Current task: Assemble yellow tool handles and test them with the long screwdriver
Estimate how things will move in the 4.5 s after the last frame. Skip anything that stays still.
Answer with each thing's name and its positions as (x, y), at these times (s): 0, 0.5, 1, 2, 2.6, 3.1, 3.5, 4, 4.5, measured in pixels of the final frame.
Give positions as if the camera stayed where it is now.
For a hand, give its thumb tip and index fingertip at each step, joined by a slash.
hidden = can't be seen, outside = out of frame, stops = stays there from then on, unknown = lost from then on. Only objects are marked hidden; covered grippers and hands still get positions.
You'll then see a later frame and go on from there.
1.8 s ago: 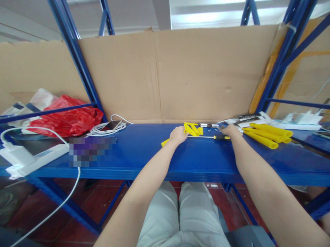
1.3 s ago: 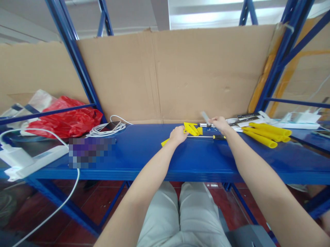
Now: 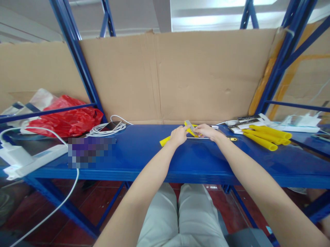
yellow clamp plate: (200, 132) (200, 132) (200, 132) (205, 130) (207, 124) (203, 123) (200, 122) (193, 127) (192, 127)
right hand: (191, 130)/(194, 133) (189, 130)/(195, 132) (207, 127)/(204, 129) (208, 134)/(206, 131) (208, 120)/(207, 121) (203, 123)/(202, 122) (200, 123)/(198, 124) (192, 127)/(195, 128) (190, 127)/(194, 129)

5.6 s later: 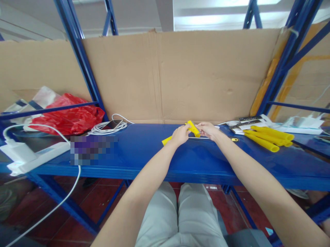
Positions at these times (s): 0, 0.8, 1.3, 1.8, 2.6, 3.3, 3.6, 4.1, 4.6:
yellow clamp plate: (193, 127) (193, 126) (195, 129) (197, 130) (199, 133) (200, 135) (200, 135) (200, 133) (196, 128)
left hand: (188, 131)/(192, 128) (188, 130)/(192, 128) (190, 133)/(194, 128) (192, 134)/(195, 130) (193, 136)/(196, 135) (195, 137)/(197, 135) (194, 137)/(197, 135) (194, 135)/(197, 133) (191, 132)/(194, 130)

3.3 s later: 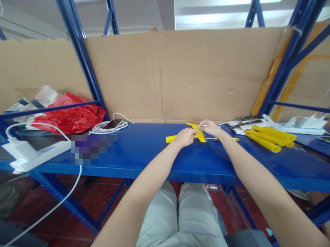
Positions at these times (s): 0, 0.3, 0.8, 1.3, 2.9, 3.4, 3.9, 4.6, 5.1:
yellow scraper handle: (183, 137) (182, 137) (183, 137) (179, 135) (175, 137) (175, 137) (179, 137) (181, 132) (181, 140)
metal scraper blade: hidden hidden hidden hidden hidden hidden hidden (187, 109) (188, 120)
yellow clamp plate: (201, 135) (201, 135) (201, 132) (197, 127) (192, 130) (191, 129) (198, 129) (186, 114) (188, 123)
left hand: (195, 136)/(197, 135) (195, 136)/(197, 135) (194, 134)/(198, 132) (192, 132)/(194, 129) (187, 134)/(189, 127) (186, 133)/(188, 127) (191, 132)/(195, 124) (189, 121)/(188, 121) (192, 130)/(192, 128)
right hand: (199, 128)/(199, 129) (199, 128)/(199, 130) (198, 126)/(199, 123) (193, 128)/(197, 130) (218, 129)/(217, 131) (219, 132)/(218, 132) (218, 133)/(217, 133) (210, 126)/(209, 127) (195, 126)/(198, 123)

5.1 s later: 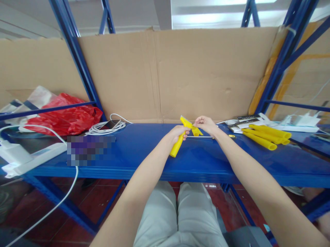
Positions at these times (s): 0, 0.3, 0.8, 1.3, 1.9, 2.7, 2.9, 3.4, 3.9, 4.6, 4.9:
yellow clamp plate: (186, 123) (186, 123) (187, 122) (187, 122) (187, 122) (177, 123) (175, 125) (173, 125) (172, 125) (175, 127) (175, 127)
long black and yellow screwdriver: (208, 137) (208, 137) (208, 137) (208, 137) (208, 137) (208, 137) (209, 137) (209, 131) (212, 119) (216, 116) (216, 116)
left hand: (190, 129)/(190, 128) (190, 129)/(191, 128) (190, 129)/(191, 127) (191, 128)/(190, 127) (191, 127)/(191, 126) (182, 128)/(182, 126) (179, 129)/(180, 127) (177, 129)/(179, 126) (177, 130)/(179, 126) (180, 124)/(180, 127) unknown
right hand: (193, 126)/(196, 122) (192, 128)/(195, 123) (191, 127)/(194, 121) (191, 125)/(193, 119) (191, 125)/(193, 119) (209, 135)/(215, 134) (219, 142)/(221, 137) (212, 135)/(216, 130) (228, 102)/(233, 107) (234, 104)/(239, 107) (234, 104)/(239, 107)

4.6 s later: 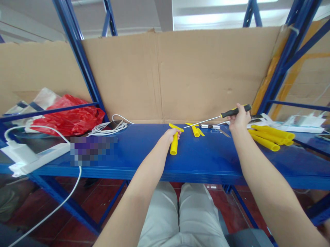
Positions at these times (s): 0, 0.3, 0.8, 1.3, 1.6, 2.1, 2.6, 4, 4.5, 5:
long black and yellow screwdriver: (217, 117) (217, 117) (217, 117) (215, 118) (215, 119) (211, 117) stops
right hand: (236, 105)/(241, 108) (236, 104)/(241, 108) (234, 105)/(239, 108) (231, 105)/(237, 109) (232, 108)/(237, 109) (235, 102)/(232, 106) (236, 99)/(234, 109) stops

